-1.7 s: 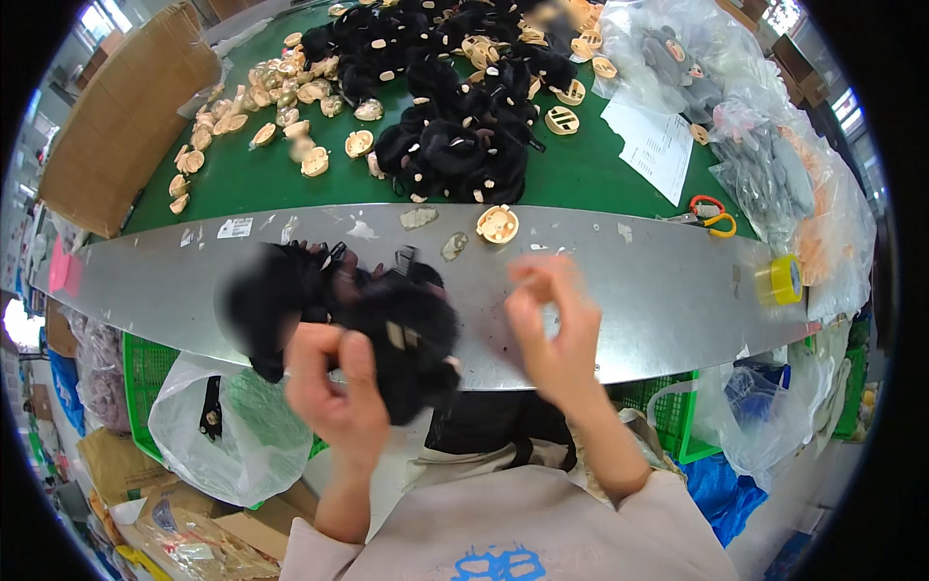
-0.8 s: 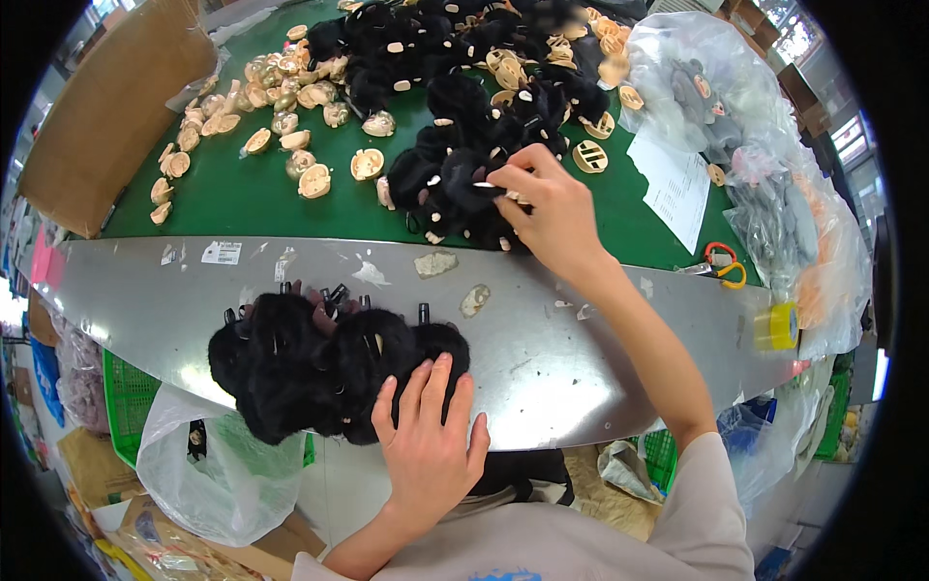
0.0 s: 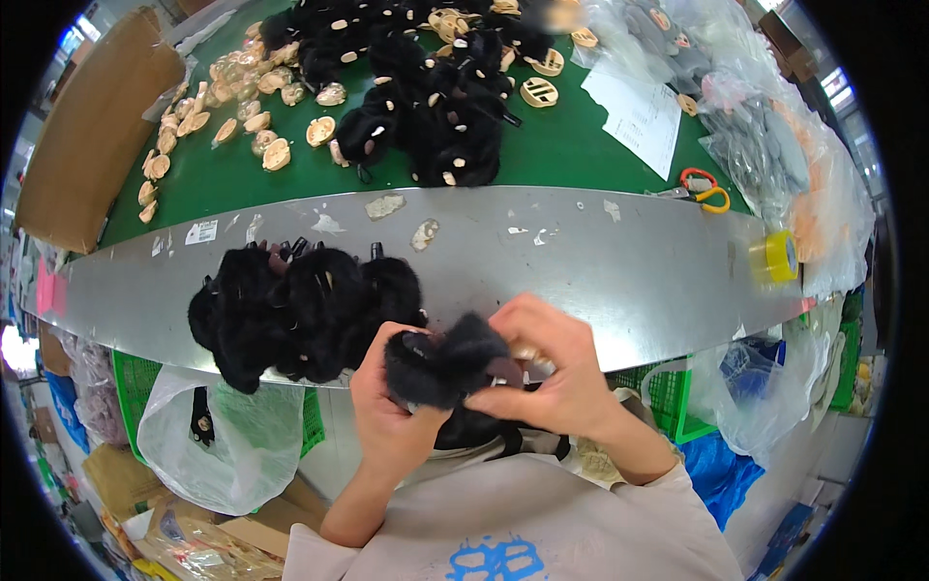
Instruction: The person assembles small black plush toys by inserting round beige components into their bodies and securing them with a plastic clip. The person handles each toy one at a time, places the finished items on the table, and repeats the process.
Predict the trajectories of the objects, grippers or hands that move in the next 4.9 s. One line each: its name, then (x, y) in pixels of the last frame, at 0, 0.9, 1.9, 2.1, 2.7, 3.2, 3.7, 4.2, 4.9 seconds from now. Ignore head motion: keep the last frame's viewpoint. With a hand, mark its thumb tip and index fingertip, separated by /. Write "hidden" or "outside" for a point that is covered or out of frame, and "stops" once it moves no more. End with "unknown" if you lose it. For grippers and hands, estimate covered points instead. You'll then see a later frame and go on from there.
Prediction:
black plush toy: (450, 373) (445, 366) (410, 385) (428, 391) (442, 402) (423, 407) (436, 416) (425, 412) (418, 379)
gold and beige domed component: (528, 354) (499, 444) (605, 427) (655, 414) (549, 436) (510, 406) (529, 424) (506, 415) (454, 403)
left hand: (450, 378)/(425, 341) (448, 406)/(433, 344) (401, 375)/(364, 316) (440, 389)/(384, 316) (444, 394)/(415, 326) (434, 404)/(426, 356) (440, 409)/(434, 356) (435, 407)/(413, 346) (432, 396)/(413, 358)
right hand: (479, 388)/(491, 348) (480, 450)/(474, 414) (741, 543)/(812, 436) (591, 460)/(654, 355) (519, 431)/(520, 397) (491, 406)/(478, 369) (500, 429)/(497, 391) (477, 414)/(481, 385) (431, 418)/(437, 370)

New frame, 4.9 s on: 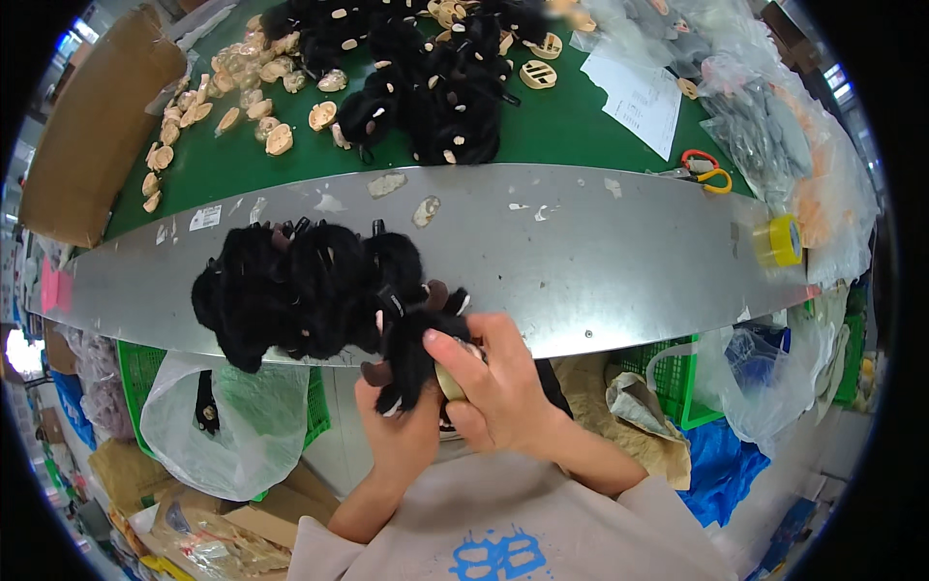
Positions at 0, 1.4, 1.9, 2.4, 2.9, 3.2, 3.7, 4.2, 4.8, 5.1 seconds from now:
black plush toy: (421, 353) (448, 376) (463, 374) (462, 368) (463, 372) (463, 383) (480, 390) (503, 428) (520, 387) (518, 390)
gold and beige domed component: (456, 373) (506, 382) (517, 380) (519, 372) (516, 375) (499, 374) (517, 396) hidden hidden hidden
left hand: (434, 370)/(416, 332) (474, 405)/(456, 356) (471, 391)/(467, 352) (478, 384)/(468, 351) (481, 392)/(463, 362) (491, 396)/(462, 373) (494, 404)/(479, 367) (484, 420)/(482, 401) (516, 391)/(487, 381) (522, 398)/(484, 390)
right hand: (434, 392)/(439, 340) (500, 393)/(489, 342) (499, 384)/(509, 337) (500, 387)/(515, 332) (488, 382)/(513, 335) (490, 385)/(497, 325) (533, 407)/(481, 353) (503, 466)/(537, 435) (505, 388)/(537, 379) (497, 386)/(531, 378)

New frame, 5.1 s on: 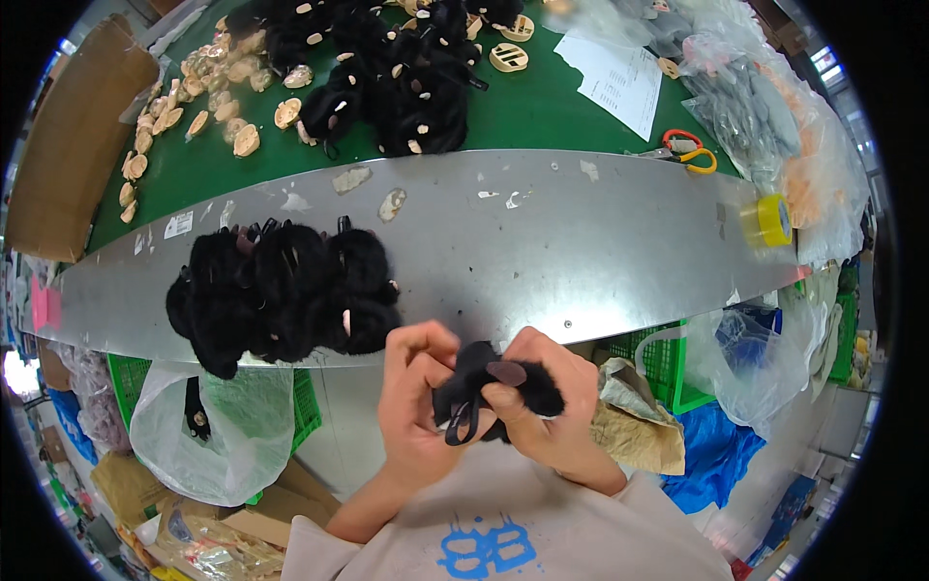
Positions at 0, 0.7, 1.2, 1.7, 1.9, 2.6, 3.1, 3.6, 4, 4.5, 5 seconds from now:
black plush toy: (491, 389) (458, 377) (459, 376) (449, 396) (449, 395) (442, 384) (423, 340) (435, 383) (419, 420) (430, 376) (445, 372)
round beige slotted plastic clip: (508, 58) (508, 58) (508, 58) (508, 58) (508, 58) (508, 58) (514, 56) (420, 355) (430, 367) (441, 379) (463, 379)
left hand: (496, 396)/(455, 390) (486, 381)/(406, 339) (464, 361)/(431, 324) (464, 407)/(440, 363) (461, 387)/(438, 360) (452, 412)/(432, 365) (398, 338)/(398, 309) (423, 368)/(415, 335) (463, 398)/(425, 369) (422, 361)/(381, 317) (397, 383)/(411, 370)
right hand: (467, 386)/(504, 376) (477, 399)/(491, 363) (479, 393)/(489, 345) (467, 394)/(467, 349) (459, 393)/(461, 347) (455, 415)/(464, 385) (503, 72)/(537, 60) (475, 356)/(402, 318) (438, 389)/(433, 386) (444, 277)/(452, 330) (431, 389)/(490, 367)

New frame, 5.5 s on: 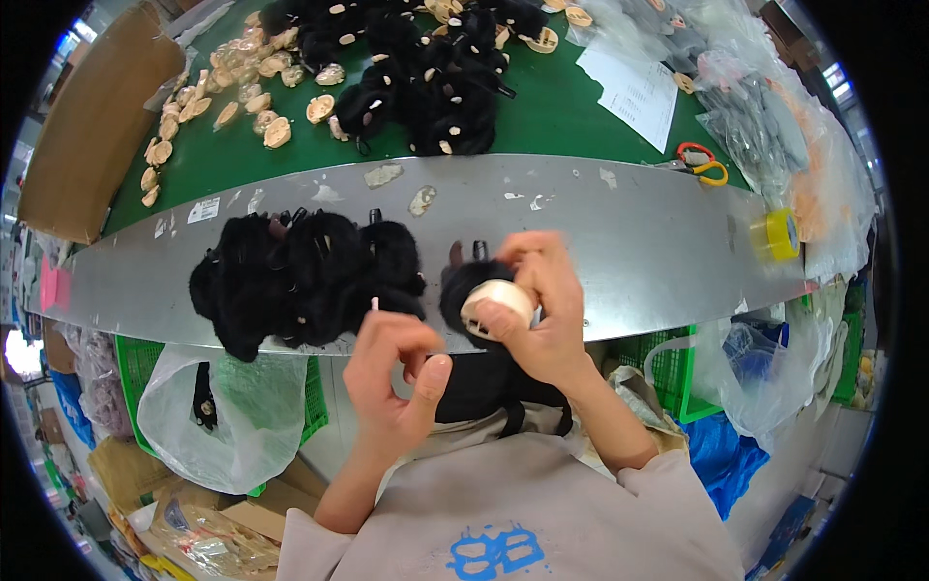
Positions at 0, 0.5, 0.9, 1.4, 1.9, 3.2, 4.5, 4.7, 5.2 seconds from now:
black plush toy: (476, 299) (472, 336) (473, 354) (478, 343) (490, 344) (240, 259) stops
round beige slotted plastic clip: (496, 309) (497, 320) (498, 350) (500, 338) (513, 322) hidden hidden hidden hidden
black plush toy: (363, 110) (363, 110) (363, 110) (363, 110) (363, 110) (363, 110) (376, 107) (373, 122) (442, 302)
gold and beige domed component: (277, 132) (277, 132) (277, 132) (277, 132) (277, 132) (277, 132) (411, 112) (442, 111) (579, 282)
left hand: (449, 348)/(435, 345) (460, 337)/(451, 330) (474, 354)/(472, 328) (447, 325)/(453, 308) (488, 336)/(469, 342) (277, 276)/(243, 239) (321, 301)/(287, 256) (312, 329)/(268, 281) (458, 307)/(441, 272)
right hand: (473, 306)/(523, 302) (490, 308)/(502, 309) (498, 329)/(496, 326) (471, 352)/(511, 336) (515, 301)/(505, 305) (504, 282)/(498, 272) (401, 117)/(401, 103) (402, 118)/(421, 115) (604, 222)/(564, 228)

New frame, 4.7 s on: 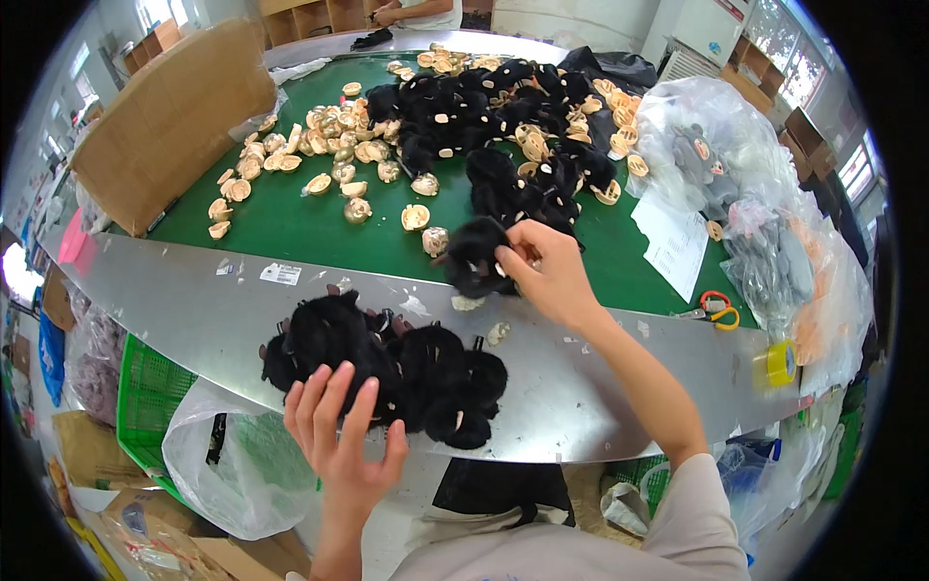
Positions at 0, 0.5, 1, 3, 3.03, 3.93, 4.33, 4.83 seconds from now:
black plush toy: (479, 259) (519, 423) (536, 454) (521, 478) (522, 478) (516, 480) (515, 468) (522, 473)
gold and beige domed component: (534, 261) (612, 414) (585, 460) (590, 479) (590, 479) (569, 488) (555, 470) (546, 479)
left hand: (396, 425)/(374, 380) (526, 427)/(518, 399) (519, 438)/(521, 408) (527, 464)/(527, 446) (529, 463)/(529, 446) (519, 471)/(512, 464) (532, 464)/(522, 459) (517, 464)/(524, 457)
right hand: (500, 259)/(516, 260) (638, 367)/(608, 371) (549, 464)/(563, 445) (609, 481)/(567, 450) (601, 484)/(571, 450) (564, 491)/(550, 464) (532, 457)/(557, 439) (525, 485)/(545, 451)

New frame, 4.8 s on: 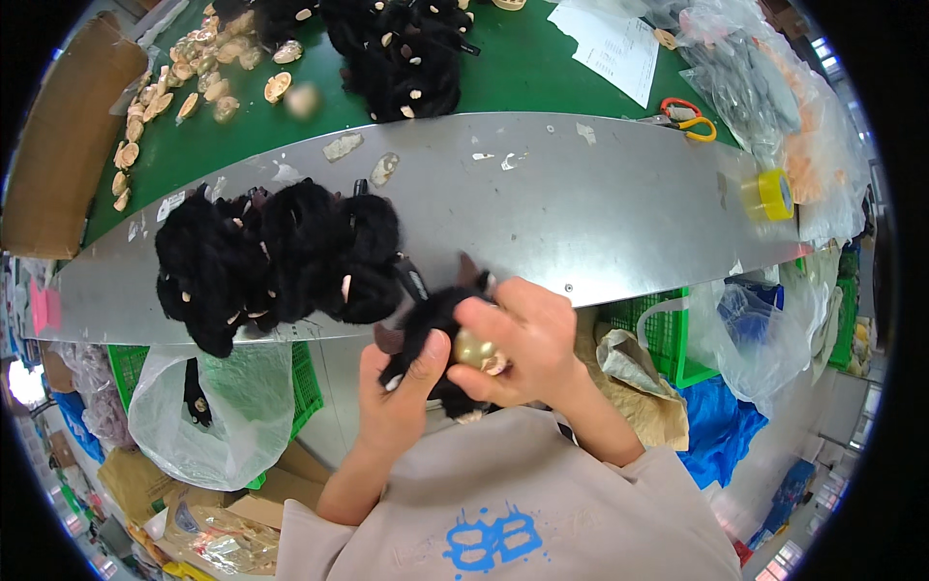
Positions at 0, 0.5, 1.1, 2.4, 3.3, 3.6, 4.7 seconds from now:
black plush toy: (440, 346) (451, 369) (448, 365) (432, 337) (452, 344) (472, 367) (493, 402)
gold and beige domed component: (479, 350) (498, 333) (495, 328) (480, 332) (482, 340) (512, 379) hidden
left hand: (430, 335)/(444, 323) (391, 341)/(438, 321) (427, 368)/(449, 312) (441, 341)/(434, 310) (482, 348)/(451, 330) (484, 387)/(469, 342) (485, 394)/(461, 384)
right hand: (452, 362)/(466, 310) (476, 354)/(467, 315) (474, 340)/(465, 301) (460, 337)/(469, 291) (480, 335)/(477, 291) (513, 404)/(477, 336) (495, 423)/(520, 405)

